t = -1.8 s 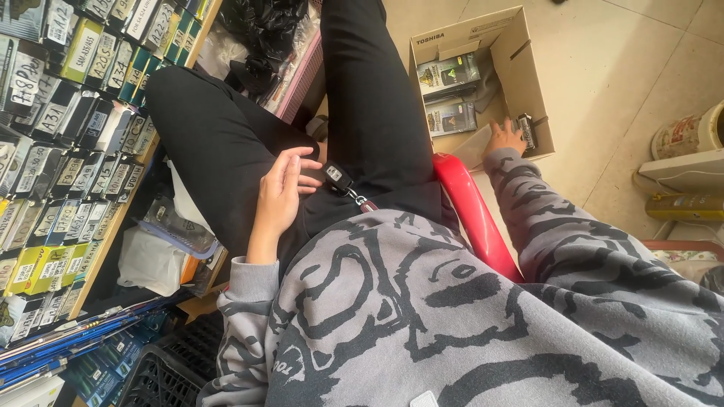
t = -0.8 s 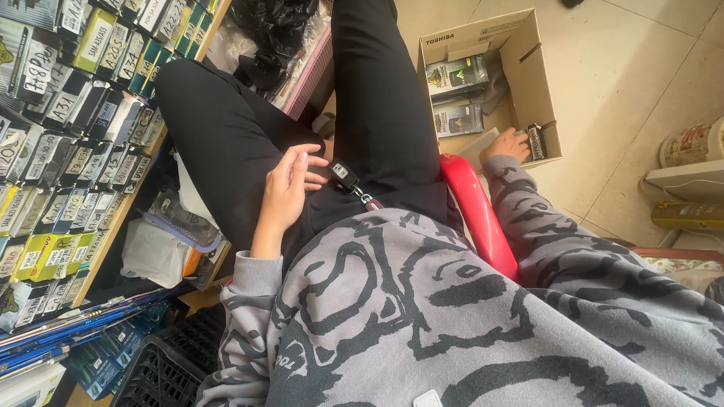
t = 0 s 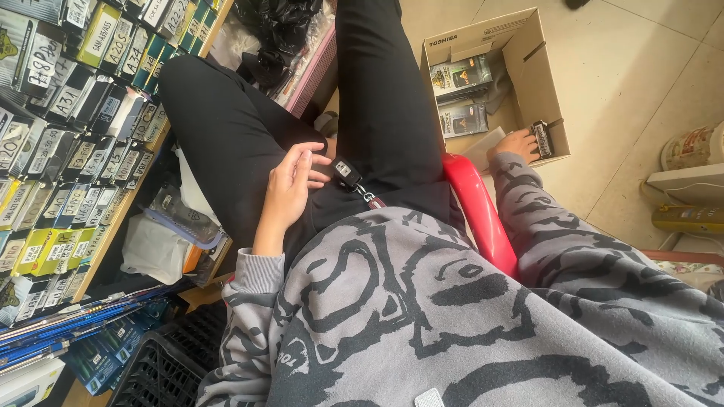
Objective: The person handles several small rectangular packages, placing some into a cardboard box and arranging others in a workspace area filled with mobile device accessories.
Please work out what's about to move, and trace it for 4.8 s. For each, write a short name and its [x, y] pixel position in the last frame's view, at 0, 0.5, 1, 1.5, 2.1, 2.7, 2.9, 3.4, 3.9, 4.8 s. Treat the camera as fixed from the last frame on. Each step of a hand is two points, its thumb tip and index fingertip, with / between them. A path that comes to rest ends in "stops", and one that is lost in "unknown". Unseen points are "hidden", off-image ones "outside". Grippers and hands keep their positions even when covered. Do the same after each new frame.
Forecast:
stack of white screen protector sleeves: [483, 148] [481, 147] [483, 150] [494, 104] [339, 208] [317, 192] [316, 194] [308, 192] [321, 191] [300, 181]
single white screen protector sleeve: hidden hidden hidden [506, 145] [506, 145] [494, 136] [495, 148] [493, 138] [412, 146] [307, 199]
black and silver screen protector box: [543, 139] [543, 139] [543, 139] [543, 139] [543, 139] [543, 139] [543, 139] [543, 139] [543, 139] [518, 146]
left hand: [304, 153]/[321, 148] [304, 153]/[321, 148] [304, 154]/[322, 148] [302, 151]/[319, 146] [289, 181]/[356, 181] [299, 177]/[344, 151] [292, 175]/[345, 159] [276, 159]/[331, 145] [286, 155]/[347, 153] [256, 151]/[319, 135]
right hand: [513, 133]/[519, 137] [502, 146]/[518, 128] [493, 157]/[499, 148] [509, 108]/[524, 96] [354, 198]/[346, 167] [496, 144]/[505, 127] [506, 150]/[515, 132] [509, 128]/[508, 119] [447, 96]/[434, 82] [516, 143]/[539, 129]

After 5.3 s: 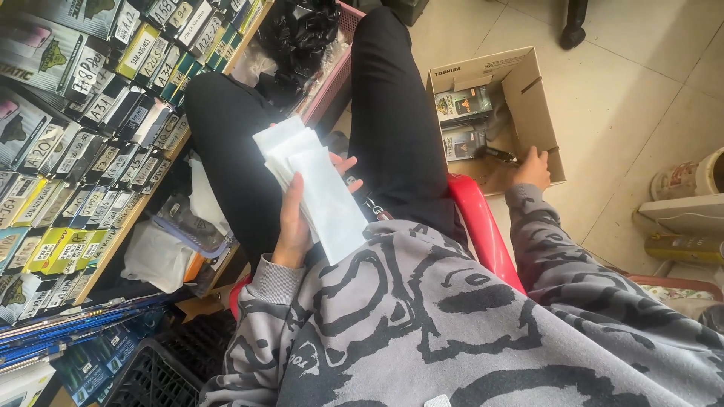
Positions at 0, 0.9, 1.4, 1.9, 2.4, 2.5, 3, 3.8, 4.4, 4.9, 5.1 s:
stack of white screen protector sleeves: [312, 189] [325, 201] [264, 172] [81, 152] [112, 162] [106, 165] [112, 164] [125, 158] [140, 154] [143, 146] [146, 143]
black and silver screen protector box: [501, 156] [401, 139] [357, 153] [255, 156] [264, 207] [260, 211] [261, 222] [275, 212] [287, 210] [291, 216] [288, 210]
left hand: [295, 172]/[330, 153] [332, 183]/[314, 141] [239, 145]/[223, 116] outside/[4, 104] [28, 142]/outside [19, 147]/outside [54, 133]/outside [74, 118]/outside [90, 109]/[31, 96] [136, 107]/[51, 91] [138, 103]/[52, 94]
right hand: [513, 167]/[526, 161] [389, 156]/[398, 145] [339, 191]/[351, 137] [220, 189]/[235, 117] [211, 226]/[217, 147] [205, 228]/[213, 149] [208, 226]/[216, 148] [220, 217]/[230, 137] [228, 217]/[237, 141] [218, 211]/[231, 139] [210, 207]/[224, 132]

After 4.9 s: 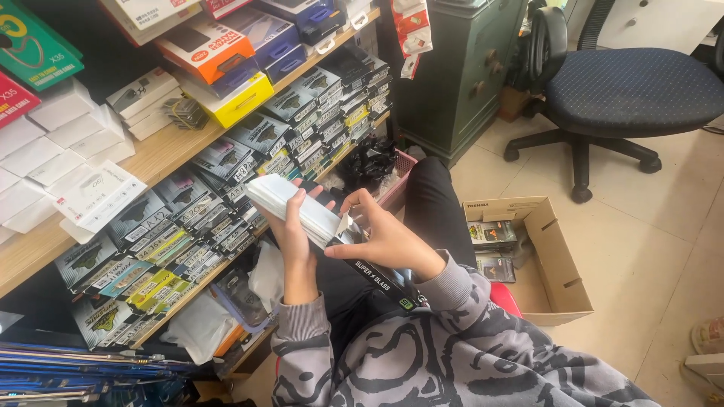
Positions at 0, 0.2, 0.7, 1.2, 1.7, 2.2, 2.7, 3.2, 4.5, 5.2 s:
stack of white screen protector sleeves: [294, 209] [295, 208] [305, 204] [286, 215] [283, 219] [292, 214] [296, 215] [302, 200] hidden hidden
black and silver screen protector box: [379, 266] [378, 261] [374, 259] [378, 263] [374, 266] [382, 266] [384, 262] [387, 256] [382, 206] [365, 194]
left hand: [306, 186]/[258, 173] [307, 184]/[255, 175] [326, 184]/[275, 170] [281, 187]/[245, 182] [262, 194]/[224, 204] [289, 185]/[254, 177] [274, 189]/[256, 184] [306, 184]/[266, 171] [399, 261]/[370, 174] [372, 232]/[345, 161]
right hand: [330, 256]/[344, 214] [326, 251]/[341, 209] [328, 234]/[343, 198] [324, 257]/[330, 209] [326, 263]/[330, 210] [328, 262]/[331, 212] [331, 254]/[329, 222] [338, 229]/[331, 209] [410, 191]/[375, 139] [387, 172]/[374, 148]

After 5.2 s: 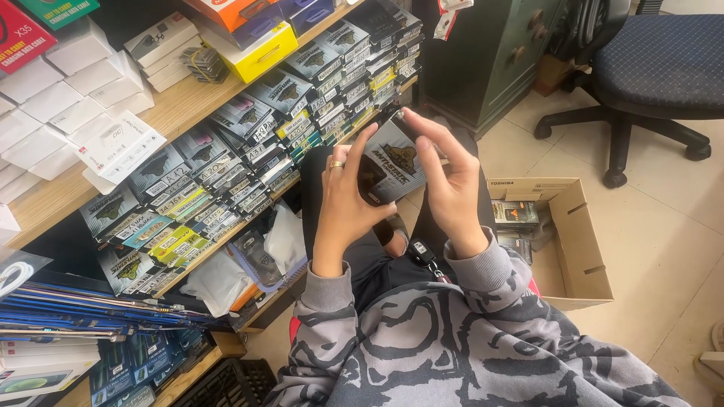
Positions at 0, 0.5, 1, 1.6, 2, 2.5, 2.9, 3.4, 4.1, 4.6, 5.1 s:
black and silver screen protector box: [391, 162] [387, 157] [378, 154] [363, 175] [275, 155] [152, 295] [132, 299] [117, 271] stops
open Toshiba cardboard box: [545, 242] [545, 242] [545, 242] [545, 242] [545, 242] [545, 242] [545, 242] [545, 242] [545, 242] [546, 234] [559, 235]
left hand: [394, 204]/[372, 124] [397, 201]/[363, 120] [384, 197]/[348, 122] [337, 150]/[356, 164] [253, 175]/[258, 165] [135, 312]/[152, 318] [115, 319]/[133, 343] [118, 284]/[174, 264] [204, 247]/[258, 258] [285, 212]/[318, 223] [312, 214]/[332, 219]
right hand: [420, 139]/[407, 111] [425, 146]/[407, 106] [382, 162]/[396, 136] [372, 184]/[365, 152] [386, 174]/[396, 152] [382, 211]/[383, 205] [383, 212]/[382, 207] [382, 211]/[382, 209] [486, 136]/[480, 137] [486, 263]/[493, 262] [516, 275]/[521, 279]

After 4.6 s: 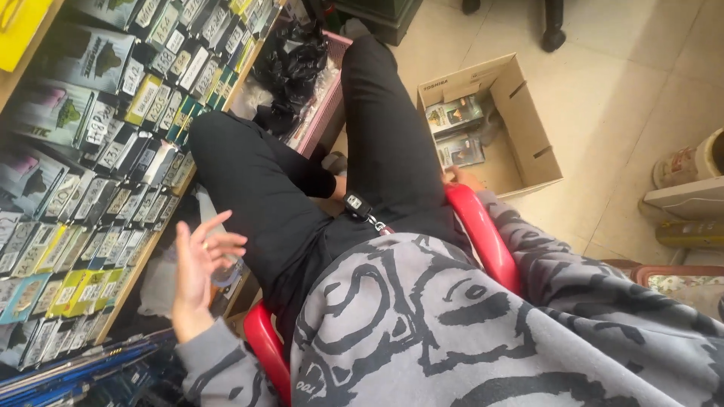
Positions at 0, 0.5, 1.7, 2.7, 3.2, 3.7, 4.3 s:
black and silver screen protector box: [459, 151] [459, 151] [471, 182] [475, 190] [476, 190] [493, 146] [294, 125]
open Toshiba cardboard box: [489, 129] [500, 130] [502, 169] stops
left hand: [172, 223]/[228, 214] [206, 214]/[240, 206] [224, 204]/[246, 201] [224, 203]/[247, 202] [225, 201]/[249, 200] [229, 185]/[248, 184] [246, 156]/[271, 151]
right hand: [438, 176]/[445, 172] [467, 183]/[473, 183] [476, 199]/[491, 187] [472, 200]/[501, 186] [482, 187]/[502, 191] [506, 125]/[524, 125] [326, 93]/[323, 102]

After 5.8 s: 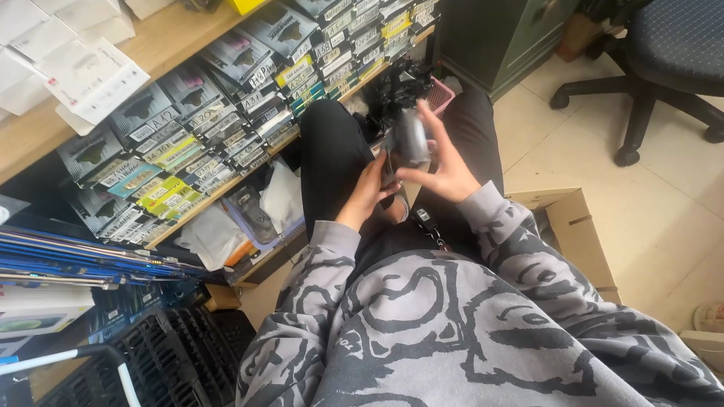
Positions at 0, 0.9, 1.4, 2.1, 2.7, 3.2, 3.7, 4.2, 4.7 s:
black and silver screen protector box: [407, 145] [448, 121] [570, 83] [555, 254] [550, 274] hidden hidden hidden hidden
stack of white screen protector sleeves: hidden [390, 159] [402, 153] [398, 175] [406, 181] [400, 180] [401, 176] [384, 172] [402, 177]
left hand: [388, 147]/[395, 159] [390, 147]/[390, 158] [375, 145]/[367, 135] [388, 147]/[395, 157] [414, 166]/[408, 156] [414, 166]/[401, 162] [415, 171]/[385, 145] [406, 152]/[402, 150] [400, 155]/[406, 163]
right hand: [393, 173]/[418, 97] [433, 141]/[485, 89] [603, 85]/[552, 62] [549, 262]/[565, 264] [544, 278]/[566, 272] [501, 130]/[499, 125] [405, 144]/[410, 147] [413, 133]/[410, 138] [412, 137]/[416, 131]

